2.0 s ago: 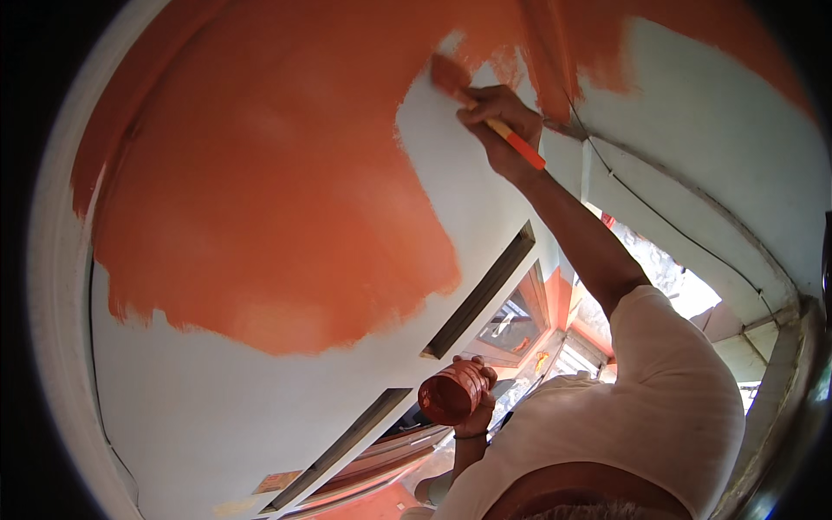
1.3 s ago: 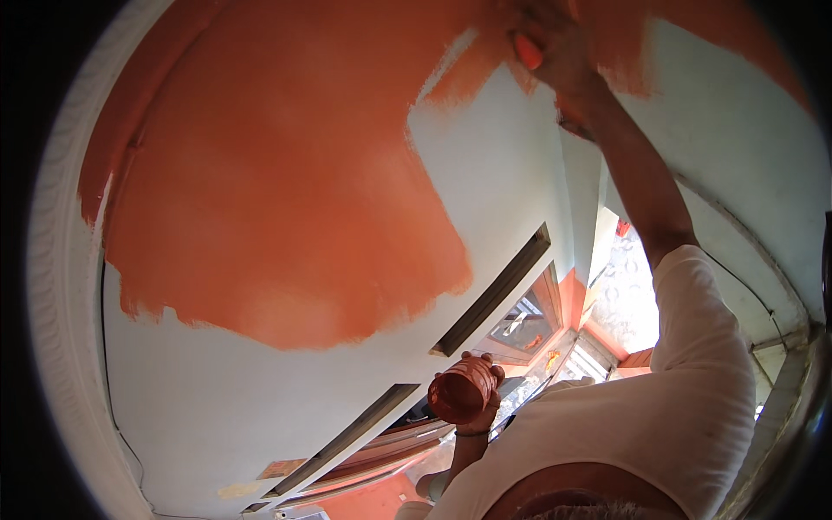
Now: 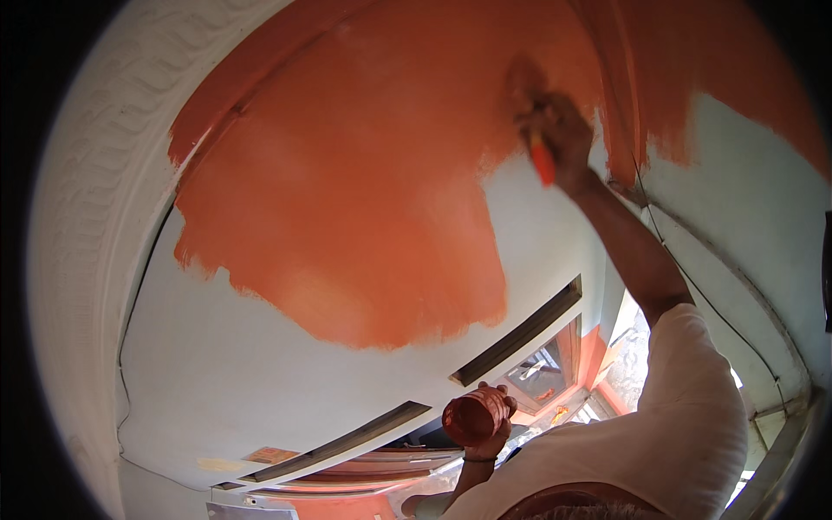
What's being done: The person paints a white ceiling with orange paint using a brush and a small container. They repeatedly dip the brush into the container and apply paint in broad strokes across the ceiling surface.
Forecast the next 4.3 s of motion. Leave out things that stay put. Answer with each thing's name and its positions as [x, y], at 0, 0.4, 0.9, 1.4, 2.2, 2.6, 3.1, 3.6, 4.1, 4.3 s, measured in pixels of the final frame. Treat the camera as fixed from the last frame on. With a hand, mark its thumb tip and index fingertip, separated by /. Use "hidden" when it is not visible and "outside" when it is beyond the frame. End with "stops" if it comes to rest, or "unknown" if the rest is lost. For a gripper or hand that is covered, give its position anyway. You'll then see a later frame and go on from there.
paintbrush with orange-tipped handle: [533, 117] [579, 17] [497, 50] [267, 303] [557, 253] [355, 161] [561, 234] [588, 256] [542, 255] [520, 302]
small orange paint container: [474, 416] [472, 419] [474, 425] [465, 431] [447, 444] [448, 446] [443, 441] [463, 433] [450, 423] [459, 415]
left hand: [464, 397]/[483, 381] [459, 403]/[478, 387] [452, 413]/[476, 393] [442, 424]/[460, 404] [426, 443]/[440, 427] [428, 440]/[446, 423] [422, 433]/[446, 415] [444, 425]/[468, 409] [429, 420]/[454, 399] [432, 413]/[453, 394]
right hand: [527, 130]/[524, 123] [543, 2]/outside [472, 56]/[467, 48] [271, 311]/[268, 310] [552, 257]/[555, 247] [346, 182]/[338, 179] [564, 231]/[570, 224] [585, 255]/[595, 245] [557, 247]/[553, 227] [530, 296]/[525, 275]

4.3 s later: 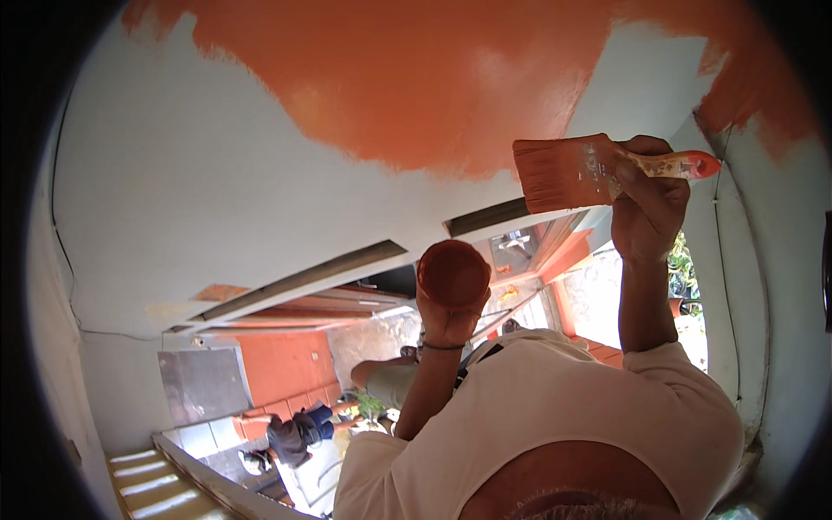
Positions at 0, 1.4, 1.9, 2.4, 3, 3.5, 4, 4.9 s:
paintbrush with orange-tipped handle: [611, 169] [487, 253] [462, 265] [463, 266] [467, 279] [495, 269] [503, 268] [485, 282]
small orange paint container: [454, 274] [439, 303] [418, 319] [458, 296] [481, 289] [526, 276] [534, 274] [513, 296]
left hand: [422, 264]/[453, 247] [398, 306]/[420, 286] [380, 327]/[396, 304] [412, 304]/[431, 288] [438, 291]/[429, 305] [424, 333]/[426, 345] [432, 337]/[427, 345] [432, 340]/[430, 343]
right hand: [627, 169]/[631, 143] [480, 251]/[478, 242] [455, 273]/[454, 263] [446, 263]/[445, 278] [471, 264]/[457, 277] [505, 250]/[492, 264] [509, 259]/[507, 266] [488, 270]/[483, 282]

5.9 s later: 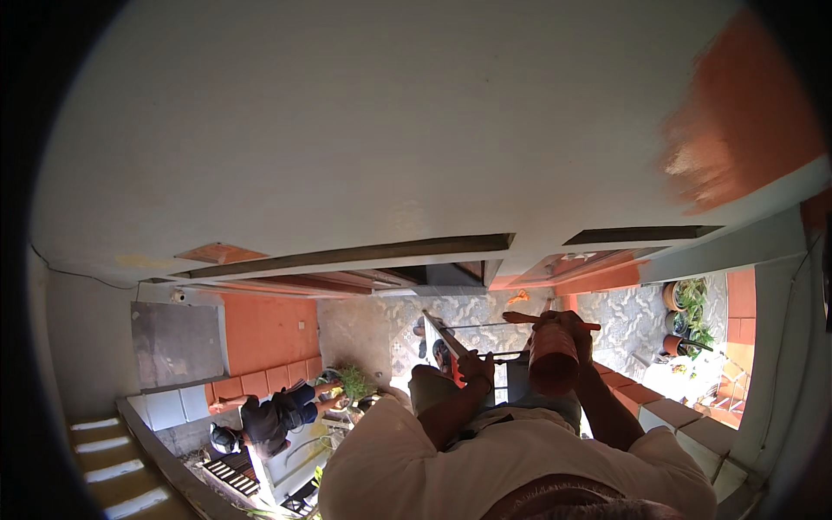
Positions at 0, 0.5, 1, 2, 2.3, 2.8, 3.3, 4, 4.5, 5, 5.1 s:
paintbrush with orange-tipped handle: [550, 321] [525, 311] [506, 316] [486, 345] [471, 354] [478, 347] [461, 338] [446, 338] [404, 340] [407, 351] [412, 351]
small orange paint container: [553, 359] [493, 347] [472, 347] [437, 356] [428, 371] [423, 345] [412, 331] [404, 345] [372, 356] stops
left hand: [490, 356]/[477, 354] [511, 346]/[515, 317] [461, 322]/[489, 322] [439, 340]/[480, 330] [430, 354]/[471, 343] [425, 338]/[472, 338] [412, 320]/[465, 324] [399, 324]/[445, 321] [363, 324]/[410, 331] [362, 330]/[408, 341] [370, 334]/[414, 341]
right hand: [566, 314]/[554, 315] [509, 303]/[504, 303] [493, 315]/[505, 303] [482, 361]/[484, 354] [476, 379]/[473, 373] [489, 392]/[475, 383] [602, 376]/[620, 365] [505, 258]/[583, 240] [524, 226]/[603, 222] [517, 228]/[602, 226] [515, 230]/[598, 228]

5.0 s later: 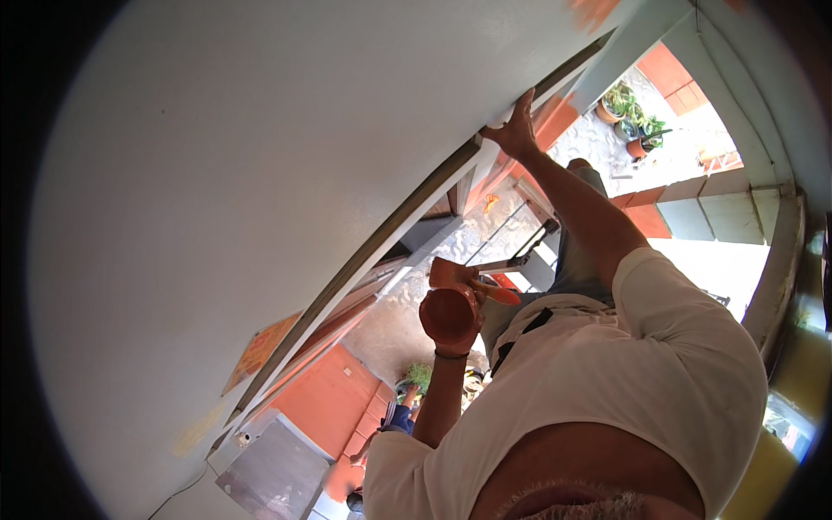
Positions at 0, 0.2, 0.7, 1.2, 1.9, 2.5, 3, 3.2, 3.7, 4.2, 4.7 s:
paintbrush with orange-tipped handle: [472, 282] [477, 277] [491, 259] [524, 229] [526, 198] [609, 159] [645, 158] [658, 196] [609, 231] [596, 234] [619, 211]
small orange paint container: [449, 315] [451, 309] [453, 294] [478, 259] [480, 222] [505, 246] [513, 223] [527, 219] stops
left hand: [425, 297]/[466, 274] [436, 292]/[471, 269] [449, 270]/[487, 243] [468, 236]/[513, 207] [466, 211]/[515, 186] [475, 234]/[524, 216] [457, 212]/[501, 190] [463, 207]/[513, 183] [460, 202]/[508, 178] [457, 204]/[504, 182] [455, 206]/[501, 182]
right hand: [474, 131]/[533, 86] [473, 133]/[532, 89] [461, 136]/[518, 95] [476, 149]/[503, 110] [531, 217]/[524, 195] [660, 169]/[623, 160] [669, 176]/[669, 157] [671, 213]/[680, 184] [607, 236]/[611, 216] [580, 237]/[589, 223] [620, 220]/[628, 201]

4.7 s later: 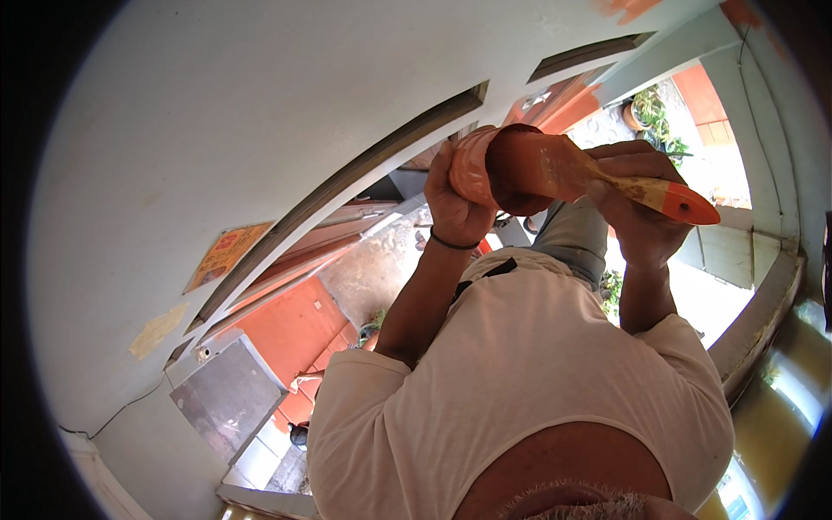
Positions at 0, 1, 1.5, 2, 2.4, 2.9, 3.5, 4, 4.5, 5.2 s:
paintbrush with orange-tipped handle: [591, 175] [559, 186] [586, 194] [558, 166] [564, 165] [608, 150] [582, 112] [598, 88] hidden hidden
small orange paint container: [502, 169] [504, 170] [503, 170] [482, 154] [487, 154] [489, 144] [483, 137] [484, 124] [472, 169] [462, 176]
left hand: [434, 141]/[484, 128] [435, 142]/[485, 127] [443, 149]/[484, 134] [434, 132]/[482, 122] [442, 129]/[493, 120] [436, 119]/[478, 106] [428, 108]/[481, 94] [448, 101]/[489, 89] [427, 153]/[468, 136] [415, 164]/[455, 142]
right hand: [591, 187]/[602, 167] [548, 187]/[551, 170] [583, 207]/[589, 185] [543, 176]/[556, 162] [552, 169]/[565, 160] [628, 132]/[622, 131] [616, 104]/[599, 103] [628, 85]/[618, 74] unknown

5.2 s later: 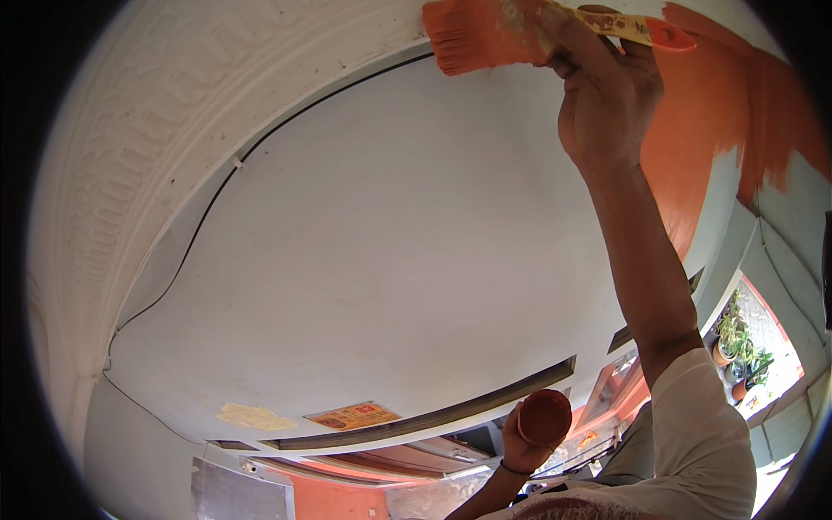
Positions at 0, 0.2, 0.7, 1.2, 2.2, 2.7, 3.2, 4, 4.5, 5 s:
paintbrush with orange-tipped handle: [546, 29] [546, 28] [597, 23] [531, 25] [591, 25] [633, 30] [672, 38] [590, 32] [566, 26] [514, 42]
small orange paint container: [543, 417] [542, 417] [541, 412] [542, 411] [542, 410] [543, 409] [543, 409] [528, 409] [524, 411] [521, 415]
left hand: [516, 406]/[543, 395] [511, 404]/[544, 394] [512, 400]/[548, 391] [515, 399]/[543, 388] [514, 397]/[547, 389] [515, 396]/[551, 388] [514, 398]/[551, 390] [498, 396]/[538, 390] [496, 400]/[529, 389] [492, 403]/[531, 394]
right hand: [562, 13]/[575, 20] [565, 4]/[578, 13] [604, 2]/[612, 11] [542, 8]/[552, 10] outside/[591, 1] [633, 5]/[621, 3] [672, 16]/[669, 15] [604, 27]/[593, 20] [580, 19]/[573, 23] [546, 39]/[520, 17]

